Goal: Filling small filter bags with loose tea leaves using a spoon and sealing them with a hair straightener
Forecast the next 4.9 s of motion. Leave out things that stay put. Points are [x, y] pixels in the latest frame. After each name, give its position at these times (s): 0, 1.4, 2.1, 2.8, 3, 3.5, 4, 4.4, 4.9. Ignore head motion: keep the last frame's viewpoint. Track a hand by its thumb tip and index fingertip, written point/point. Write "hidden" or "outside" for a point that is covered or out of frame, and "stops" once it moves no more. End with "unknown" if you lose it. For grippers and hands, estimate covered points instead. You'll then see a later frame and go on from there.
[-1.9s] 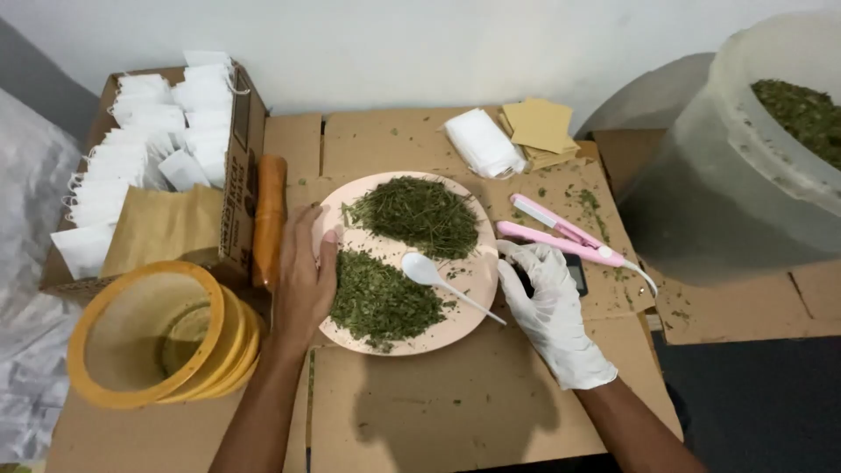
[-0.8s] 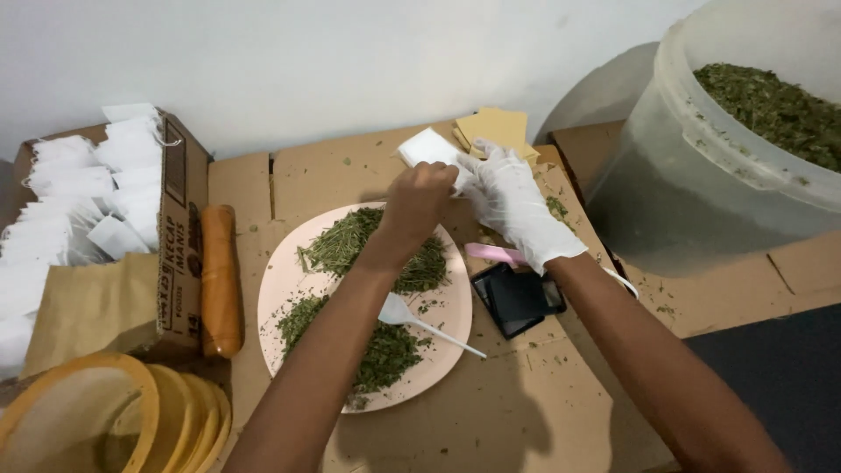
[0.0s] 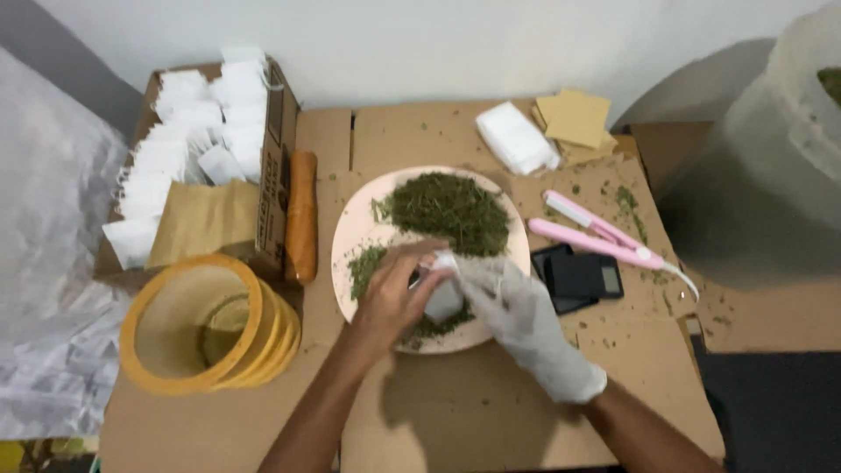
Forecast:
white plastic spoon: hidden hidden hidden hidden hidden hidden hidden [473, 279] [471, 261]
small white filter bag: [442, 292] [451, 263] [454, 269] [465, 279] [466, 279] [462, 278] [459, 278] [407, 243] [375, 244]
left hand: [457, 274]/[443, 259] [451, 276]/[455, 270] [463, 286]/[468, 282] [478, 293]/[484, 286] [477, 292]/[483, 286] [484, 297]/[489, 287] [488, 322]/[480, 267] [438, 264]/[410, 213] [403, 256]/[377, 213]
right hand: [460, 281]/[465, 268] [482, 271]/[487, 251] [459, 303]/[467, 278] [453, 303]/[467, 288] [449, 305]/[465, 291] [460, 327]/[471, 305] [469, 308]/[469, 301] [479, 304]/[479, 278] [484, 275]/[493, 271]

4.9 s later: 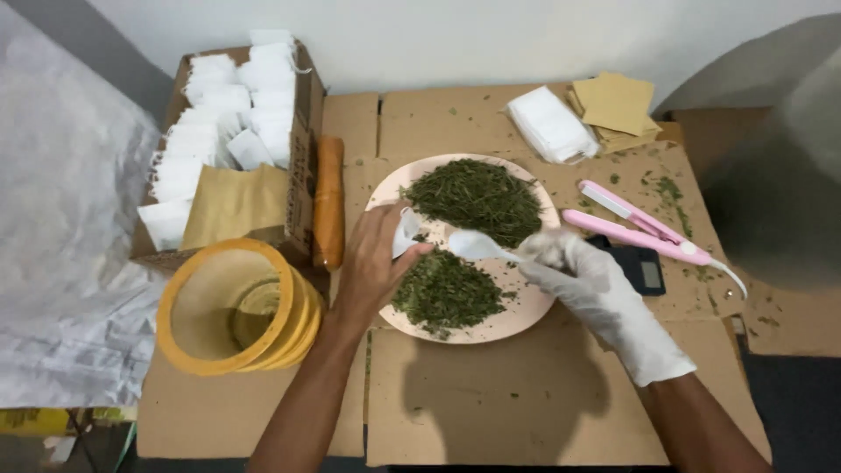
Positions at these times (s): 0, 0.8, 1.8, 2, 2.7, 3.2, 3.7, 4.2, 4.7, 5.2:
white plastic spoon: [502, 255] [529, 233] [533, 231] [528, 236] [523, 233] [520, 231] [501, 256] [518, 239] [494, 228] [477, 237]
small white filter bag: [406, 234] [401, 238] [424, 253] [438, 261] [432, 257] [419, 249] [421, 251] [425, 253] [432, 258] [439, 252]
left hand: [434, 247]/[408, 202] [431, 250]/[412, 208] [450, 272]/[434, 222] [462, 284]/[448, 229] [460, 276]/[442, 229] [446, 262]/[423, 228] [448, 264]/[429, 221] [454, 273]/[435, 225] [454, 276]/[439, 229] [454, 273]/[438, 231]
right hand: [516, 270]/[526, 266] [555, 209]/[536, 219] [571, 203]/[543, 213] [563, 208]/[535, 220] [447, 239]/[447, 246] [536, 217]/[524, 218] [517, 236]/[503, 247] [549, 209]/[533, 214] [513, 202]/[499, 213] [488, 230]/[473, 238]

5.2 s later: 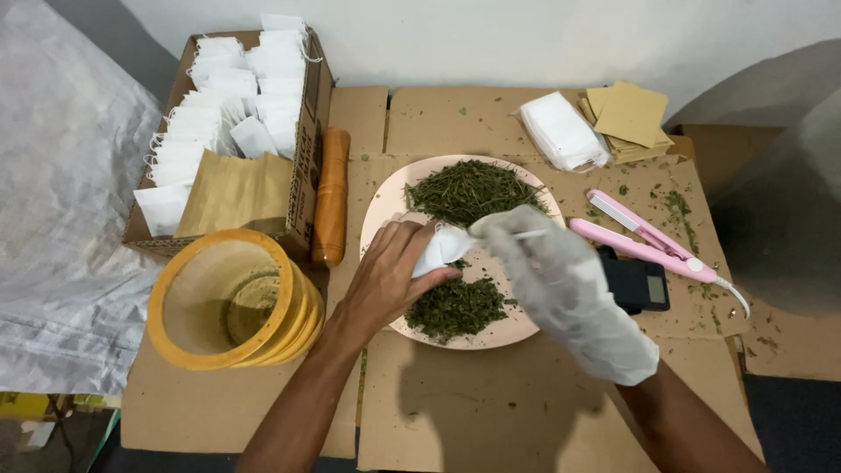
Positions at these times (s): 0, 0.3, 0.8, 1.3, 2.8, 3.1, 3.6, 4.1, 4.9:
white plastic spoon: [481, 238] [536, 231] [511, 260] [511, 256] [527, 235] [505, 255] [498, 256] [519, 235] [475, 248]
small white filter bag: [440, 251] [430, 254] [426, 254] [426, 254] [421, 250] [421, 250] [423, 250] [423, 251] [437, 259]
right hand: [493, 231]/[477, 238] [558, 208]/[540, 223] [527, 225]/[517, 248] [535, 220]/[516, 235] [556, 213]/[533, 217] [524, 231]/[503, 241] [525, 227]/[503, 239] [560, 207]/[531, 215] [482, 239]/[467, 246]

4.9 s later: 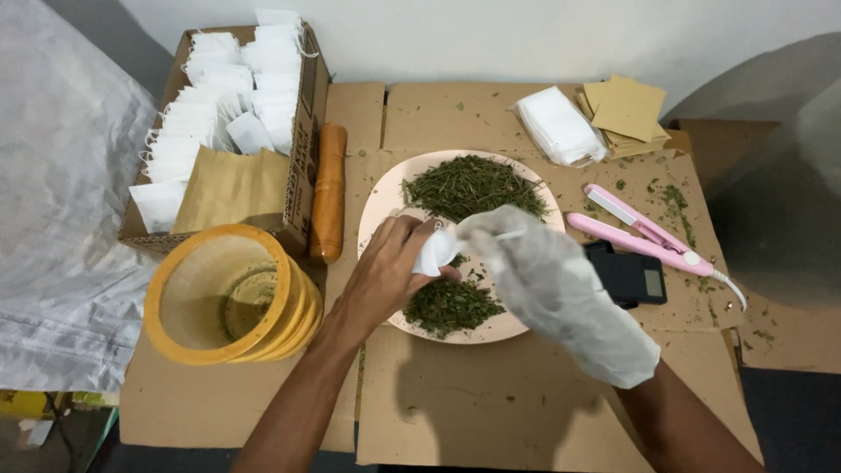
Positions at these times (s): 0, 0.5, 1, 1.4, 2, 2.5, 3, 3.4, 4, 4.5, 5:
white plastic spoon: [473, 242] [505, 224] [485, 248] [493, 244] [497, 241] [515, 221] [493, 211] [475, 211] [499, 206] [520, 221] [503, 226]
small white filter bag: [435, 254] [408, 242] [404, 241] [413, 252] [419, 250] [418, 249] [424, 258] [428, 246] [419, 244] [428, 257] [429, 257]
left hand: [451, 273]/[438, 229] [443, 265]/[410, 212] [437, 260]/[407, 215] [437, 260]/[412, 220] [437, 258]/[427, 234] [432, 246]/[429, 223] [439, 253]/[435, 221] [440, 265]/[441, 216] [440, 267]/[434, 209] [439, 258]/[429, 220] [438, 262]/[432, 241]
right hand: [480, 233]/[464, 240] [531, 214]/[514, 212] [510, 235]/[494, 238] [513, 233]/[498, 234] [526, 222]/[507, 226] [552, 201]/[530, 202] [512, 182]/[498, 195] [487, 184]/[474, 198] [526, 180]/[507, 183] [551, 200]/[537, 207] [533, 206]/[522, 210]

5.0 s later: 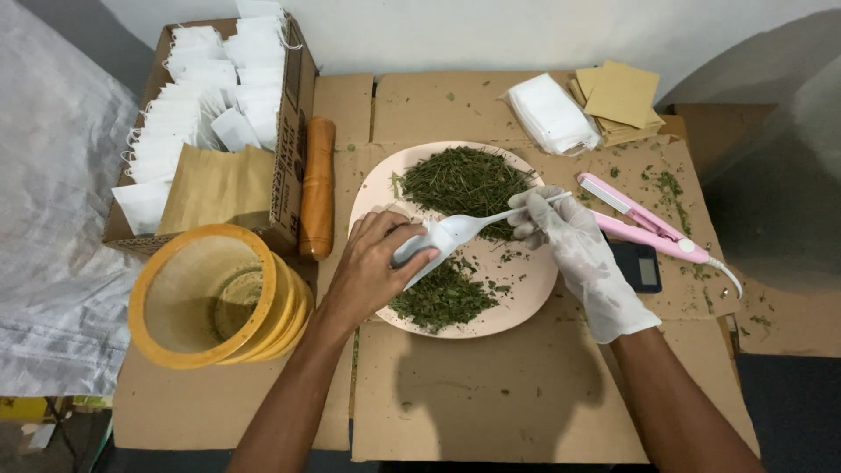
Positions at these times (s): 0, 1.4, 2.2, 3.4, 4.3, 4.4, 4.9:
white plastic spoon: [497, 217] [507, 209] [507, 216] [487, 251] [508, 214] [493, 212] [474, 209]
small white filter bag: [422, 251] [414, 239] [415, 243] [408, 233] [418, 241] [421, 240] [410, 237]
left hand: [431, 255]/[424, 234] [436, 260]/[424, 207] [435, 264]/[430, 217] [428, 246]/[420, 206] [438, 261]/[432, 216] [441, 263]/[434, 216] [430, 253]/[420, 211]
right hand: [526, 196]/[515, 201] [554, 187]/[530, 192] [544, 194]/[525, 199] [516, 223]/[503, 235] [544, 186]/[526, 196] [522, 179]/[504, 195] [514, 180]/[497, 188]

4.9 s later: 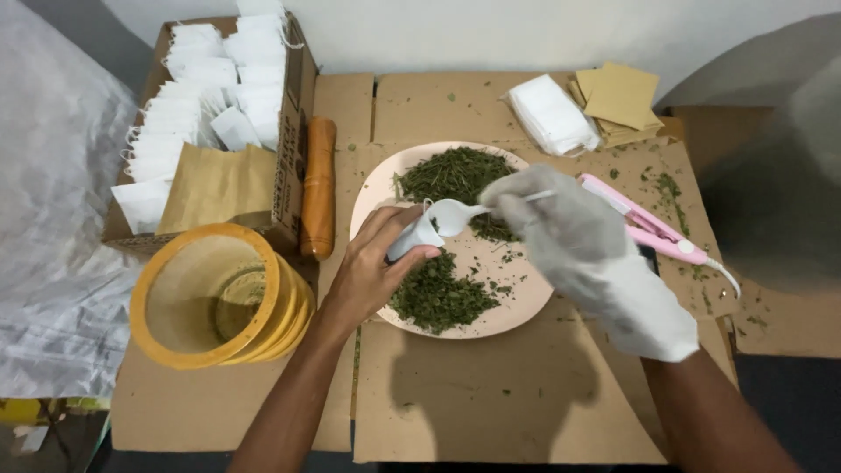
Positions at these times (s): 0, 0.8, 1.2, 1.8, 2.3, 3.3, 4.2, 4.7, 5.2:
white plastic spoon: [481, 209] [495, 255] [518, 235] [485, 208] [520, 216] [536, 241] [486, 231] [483, 245] [489, 243]
small white filter bag: [415, 236] [411, 231] [415, 233] [422, 239] [419, 234] [420, 238] [421, 250] [419, 263] [427, 263]
left hand: [435, 252]/[426, 210] [425, 242]/[421, 211] [431, 245]/[427, 208] [440, 256]/[435, 218] [439, 250]/[431, 208] [441, 258]/[432, 210] [437, 271]/[445, 228] [439, 293]/[446, 237] [434, 258]/[433, 225]
right hand: [523, 180]/[505, 188] [516, 226]/[505, 243] [557, 208]/[536, 211] [500, 185]/[485, 193] [546, 198]/[529, 201] [571, 242]/[563, 235] [538, 218]/[516, 209] [520, 221]/[499, 227] [531, 220]/[508, 228]

